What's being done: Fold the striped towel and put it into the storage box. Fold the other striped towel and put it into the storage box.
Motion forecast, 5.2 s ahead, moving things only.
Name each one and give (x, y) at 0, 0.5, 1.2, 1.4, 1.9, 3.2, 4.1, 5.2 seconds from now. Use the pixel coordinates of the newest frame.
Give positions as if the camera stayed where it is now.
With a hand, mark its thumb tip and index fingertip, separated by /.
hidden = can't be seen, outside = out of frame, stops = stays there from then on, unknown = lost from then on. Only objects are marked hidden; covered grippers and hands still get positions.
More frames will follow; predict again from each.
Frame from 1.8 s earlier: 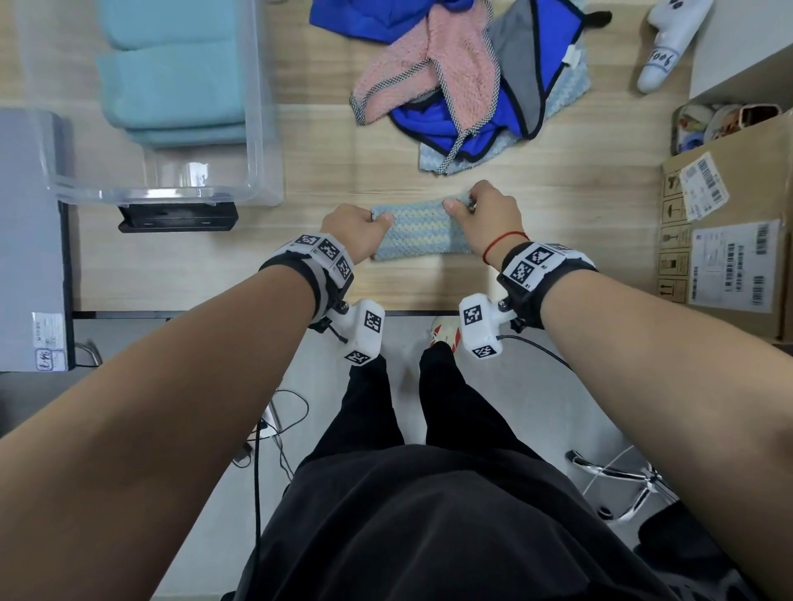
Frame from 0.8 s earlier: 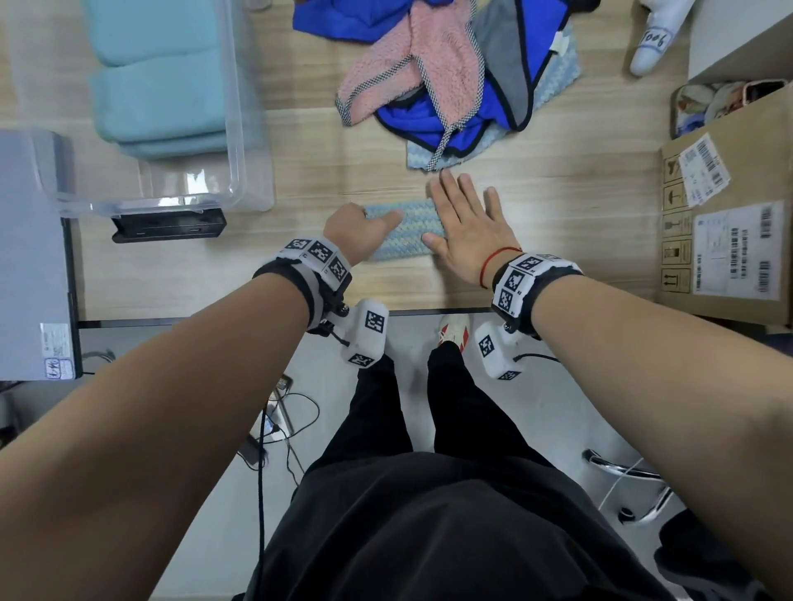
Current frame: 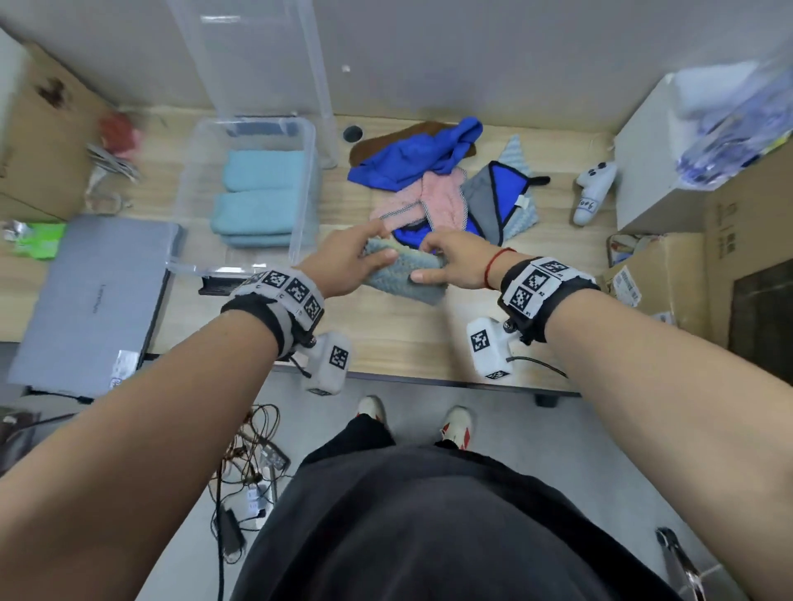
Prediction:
blue and yellow zigzag striped towel: (404, 271) (210, 198) (202, 240) (202, 237) (206, 239) hidden hidden hidden
blue and white zigzag striped towel: (518, 218) (518, 218) (518, 218) (518, 218) (518, 218) (518, 218) (483, 236) (405, 177)
blue and grey towel with black trim: (486, 204) (486, 204) (486, 204) (486, 204) (486, 204) (478, 199) (445, 189) (388, 175)
left hand: (394, 254)/(385, 250) (237, 194)/(234, 190) (215, 245)/(203, 249) (210, 239)/(208, 244) (207, 237)/(224, 247) (424, 204)/(432, 187) (412, 149)/(407, 154) (389, 134)/(392, 136)
right hand: (410, 278)/(427, 264) (276, 211)/(296, 203) (264, 246)/(270, 242) (267, 245)/(271, 239) (266, 240)/(267, 250) (499, 218)/(501, 208) (501, 212)/(511, 207) (462, 85)/(462, 94)

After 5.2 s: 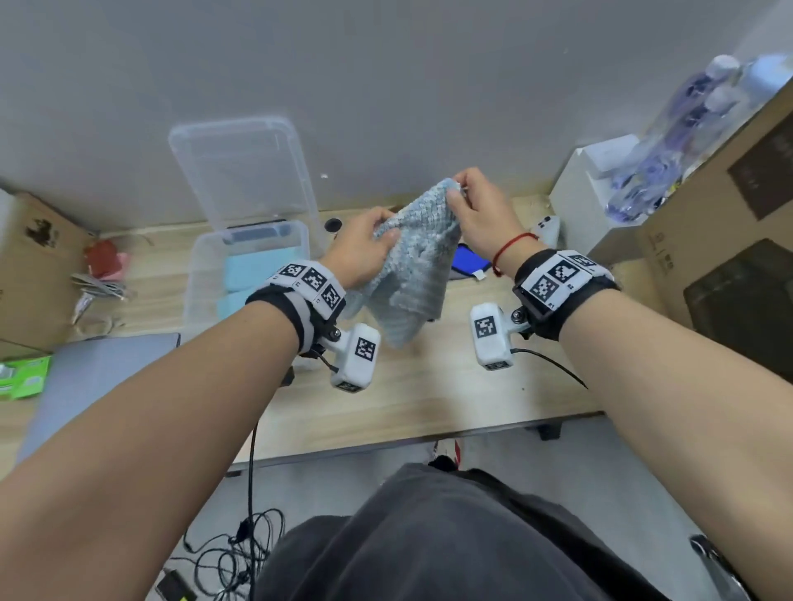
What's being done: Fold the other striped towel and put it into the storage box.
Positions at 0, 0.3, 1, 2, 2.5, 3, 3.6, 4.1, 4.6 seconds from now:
blue and white zigzag striped towel: (411, 260) (414, 317) (436, 306) (467, 305) (450, 296) (445, 243) (447, 350) (442, 370) (440, 365)
left hand: (397, 230)/(399, 231) (412, 289)/(417, 260) (432, 286)/(419, 277) (473, 291)/(462, 271) (391, 287)/(394, 287) (365, 206)/(360, 235) (391, 356)/(376, 378) (385, 362)/(371, 384) (374, 351)/(370, 366)
right hand: (451, 188)/(451, 194) (421, 268)/(410, 268) (485, 286)/(506, 286) (454, 274)/(453, 269) (497, 267)/(505, 255) (543, 192)/(541, 206) (524, 351)/(527, 367) (511, 350)/(514, 361) (492, 321)/(498, 331)

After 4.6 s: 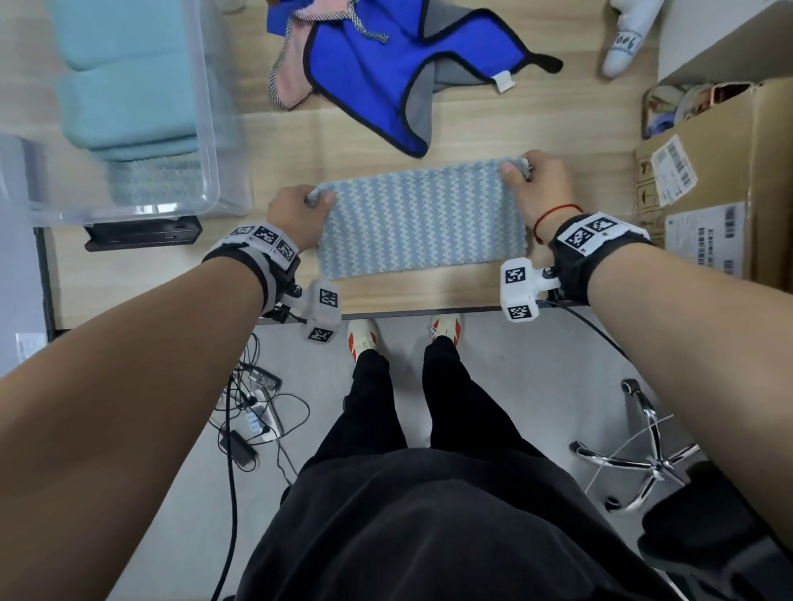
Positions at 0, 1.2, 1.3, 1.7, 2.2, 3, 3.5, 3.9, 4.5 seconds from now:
blue and white zigzag striped towel: (421, 218) (417, 226) (412, 227) (354, 234) (354, 222) (361, 234) (372, 240) (385, 269) (386, 261)
left hand: (328, 193)/(322, 215) (382, 258)/(405, 243) (364, 253)/(387, 243) (320, 279)/(335, 254) (332, 259)/(311, 277) (330, 269)/(312, 265) (375, 313)/(374, 261) (384, 343)/(384, 280) (358, 260)/(337, 274)
right hand: (506, 162)/(512, 178) (477, 220)/(490, 203) (465, 209)/(474, 188) (362, 209)/(369, 198) (320, 219)/(323, 219) (412, 294)/(407, 249) (412, 326)/(399, 259) (417, 304)/(410, 285) (425, 257)/(423, 249)

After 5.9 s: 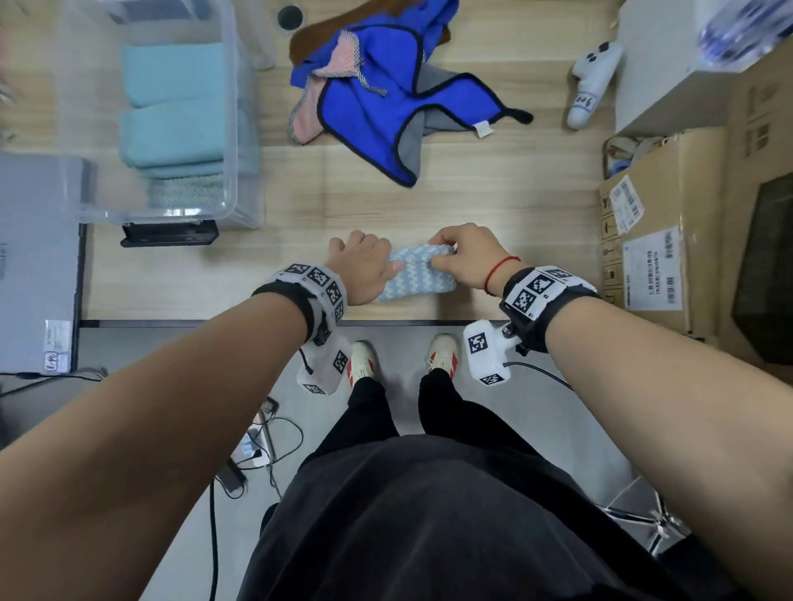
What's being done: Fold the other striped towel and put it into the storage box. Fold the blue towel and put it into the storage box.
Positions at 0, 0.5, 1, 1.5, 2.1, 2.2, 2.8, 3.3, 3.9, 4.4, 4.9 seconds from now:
blue and white zigzag striped towel: (416, 271) (278, 174) (142, 154) (167, 191) (168, 191) (170, 193) (155, 187) stops
blue and grey towel with black trim: (396, 107) (396, 107) (396, 107) (396, 107) (396, 107) (396, 107) (396, 107) (396, 107) (399, 102) (402, 113) (410, 67)
left hand: (396, 258)/(379, 261) (250, 161)/(247, 146) (116, 138)/(120, 153) (140, 177)/(123, 177) (113, 164)/(140, 188) (116, 168)/(140, 187) (114, 108)/(140, 131) (197, 48)/(223, 69) (365, 109)/(379, 95) (381, 160)/(398, 146) (387, 46)/outside
right hand: (433, 260)/(428, 250) (317, 158)/(323, 146) (179, 130)/(187, 121) (209, 166)/(216, 172) (210, 174)/(206, 194) (213, 176)/(210, 196) (172, 109)/(168, 130) (287, 53)/(280, 74) (391, 129)/(433, 124) (411, 120)/(431, 140) (437, 27)/(419, 37)

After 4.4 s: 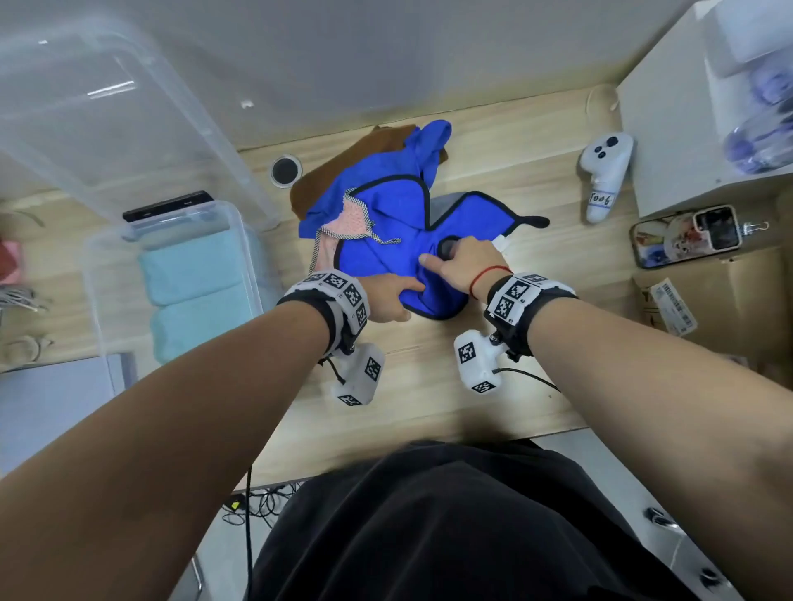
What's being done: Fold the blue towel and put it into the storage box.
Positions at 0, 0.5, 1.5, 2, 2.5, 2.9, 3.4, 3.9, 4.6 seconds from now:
blue and grey towel with black trim: (415, 245) (423, 234) (414, 359) (417, 302) (446, 318) (444, 365) (443, 340) (444, 329) (455, 320)
left hand: (408, 313)/(420, 284) (400, 234)/(428, 168) (331, 386)/(323, 363) (296, 314)/(284, 344) (371, 371)/(367, 356) (390, 411)/(369, 434) (372, 330)/(369, 330) (392, 326)/(371, 304) (369, 314)/(345, 304)
right hand: (427, 259)/(451, 268) (451, 222)/(435, 235) (484, 372)/(497, 346) (558, 293)/(565, 282) (552, 340)/(550, 332) (519, 398)/(530, 401) (515, 319)/(520, 322) (506, 301)/(518, 288) (523, 303)/(533, 283)

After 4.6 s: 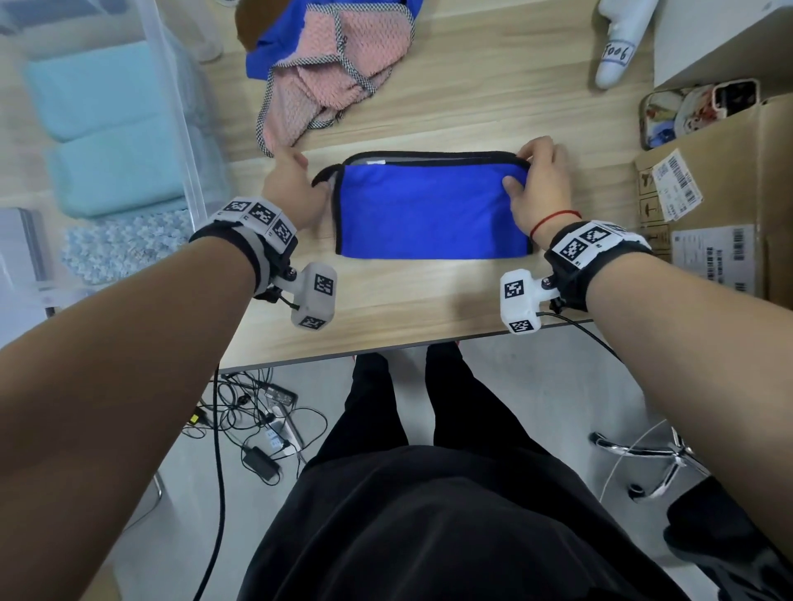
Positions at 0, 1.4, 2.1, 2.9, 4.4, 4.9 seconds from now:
blue and grey towel with black trim: (431, 207) (430, 215) (405, 248) (400, 258) (396, 260) (389, 271)
left hand: (330, 179)/(303, 167) (371, 209)/(379, 192) (408, 315)/(404, 279) (397, 312)/(385, 309) (358, 264)/(337, 277) (350, 268)/(330, 258)
right hand: (510, 182)/(524, 158) (484, 209)/(506, 187) (465, 284)/(460, 260) (431, 262)/(434, 260) (412, 321)/(403, 256) (421, 298)/(413, 286)

